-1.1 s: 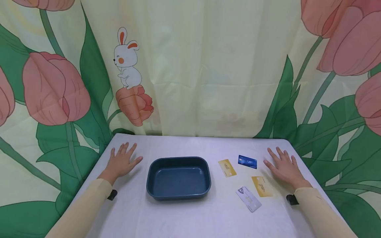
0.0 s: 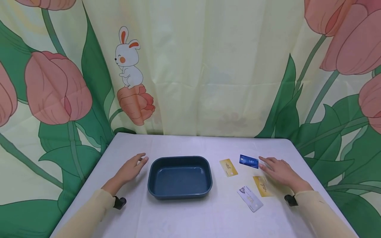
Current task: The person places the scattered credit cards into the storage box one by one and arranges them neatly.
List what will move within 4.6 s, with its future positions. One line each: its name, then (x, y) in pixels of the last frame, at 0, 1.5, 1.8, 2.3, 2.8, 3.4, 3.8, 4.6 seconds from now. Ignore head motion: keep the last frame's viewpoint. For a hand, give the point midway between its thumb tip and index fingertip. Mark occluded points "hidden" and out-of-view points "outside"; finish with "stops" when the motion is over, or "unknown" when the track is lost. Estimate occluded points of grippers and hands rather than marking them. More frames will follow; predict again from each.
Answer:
gold credit card: (263, 186) (263, 186) (263, 186) (263, 187) (264, 187) (266, 187) (267, 186) (264, 175)
left hand: (148, 157) (153, 169) stops
right hand: (262, 164) (261, 183) (261, 184) (262, 186) (264, 187) (266, 188) (267, 184) (272, 173)

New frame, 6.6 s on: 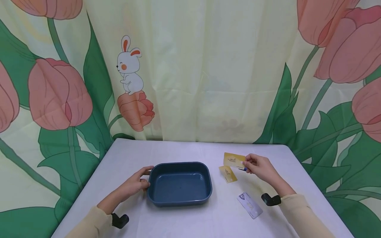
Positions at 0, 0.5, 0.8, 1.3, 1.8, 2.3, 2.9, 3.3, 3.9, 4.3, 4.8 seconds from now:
gold credit card: (235, 161) (228, 160) (224, 158) (221, 160) (220, 160) (219, 160) (215, 159) (212, 159) (203, 158) (198, 161) (189, 165)
right hand: (246, 164) (239, 163) (235, 162) (232, 162) (231, 161) (230, 160) (227, 160) (223, 159) (214, 159) (208, 161) (200, 166)

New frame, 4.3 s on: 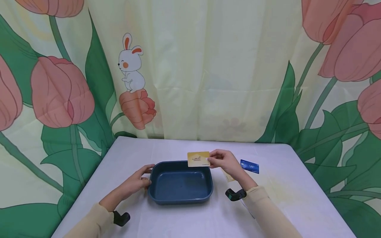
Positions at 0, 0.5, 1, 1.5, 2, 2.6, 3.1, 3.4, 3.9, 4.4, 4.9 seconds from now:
gold credit card: (199, 159) (190, 164) (184, 172) (176, 179) (173, 185) (168, 191) stops
right hand: (209, 160) (201, 164) (194, 171) (186, 178) (181, 183) (175, 187) (175, 191) (174, 191) (173, 185) (174, 182) (179, 177)

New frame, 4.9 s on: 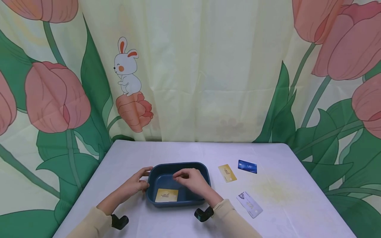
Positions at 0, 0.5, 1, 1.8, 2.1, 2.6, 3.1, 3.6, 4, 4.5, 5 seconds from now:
right hand: (176, 179) (181, 173) (188, 170) (202, 167) (204, 167) (210, 168) (218, 172) (229, 175) (236, 178) (243, 186) (251, 190)

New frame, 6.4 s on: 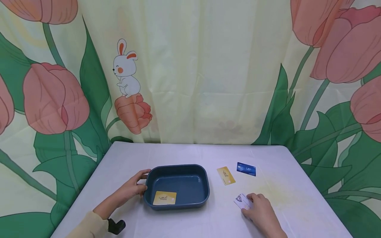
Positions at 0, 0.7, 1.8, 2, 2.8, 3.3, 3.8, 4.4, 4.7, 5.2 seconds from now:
silver credit card: (246, 205) (243, 200) (232, 183) (230, 180) (212, 172) (204, 171) (197, 173) (192, 175) (190, 178) (191, 183)
right hand: (248, 207) (244, 201) (233, 185) (230, 182) (214, 174) (206, 173) (199, 175) (193, 177) (192, 180) (192, 184)

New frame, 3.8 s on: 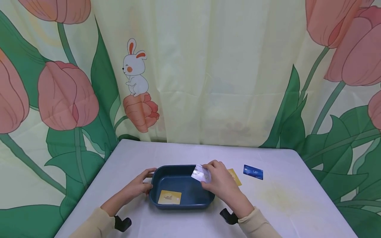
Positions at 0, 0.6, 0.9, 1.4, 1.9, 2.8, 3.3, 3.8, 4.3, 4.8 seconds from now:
silver credit card: (203, 175) (198, 176) (196, 178) (196, 184) (195, 187) (195, 192) (194, 194) stops
right hand: (204, 176) (199, 178) (197, 181) (197, 185) (196, 189) (197, 194) (195, 196) (194, 194) (195, 192) (198, 186)

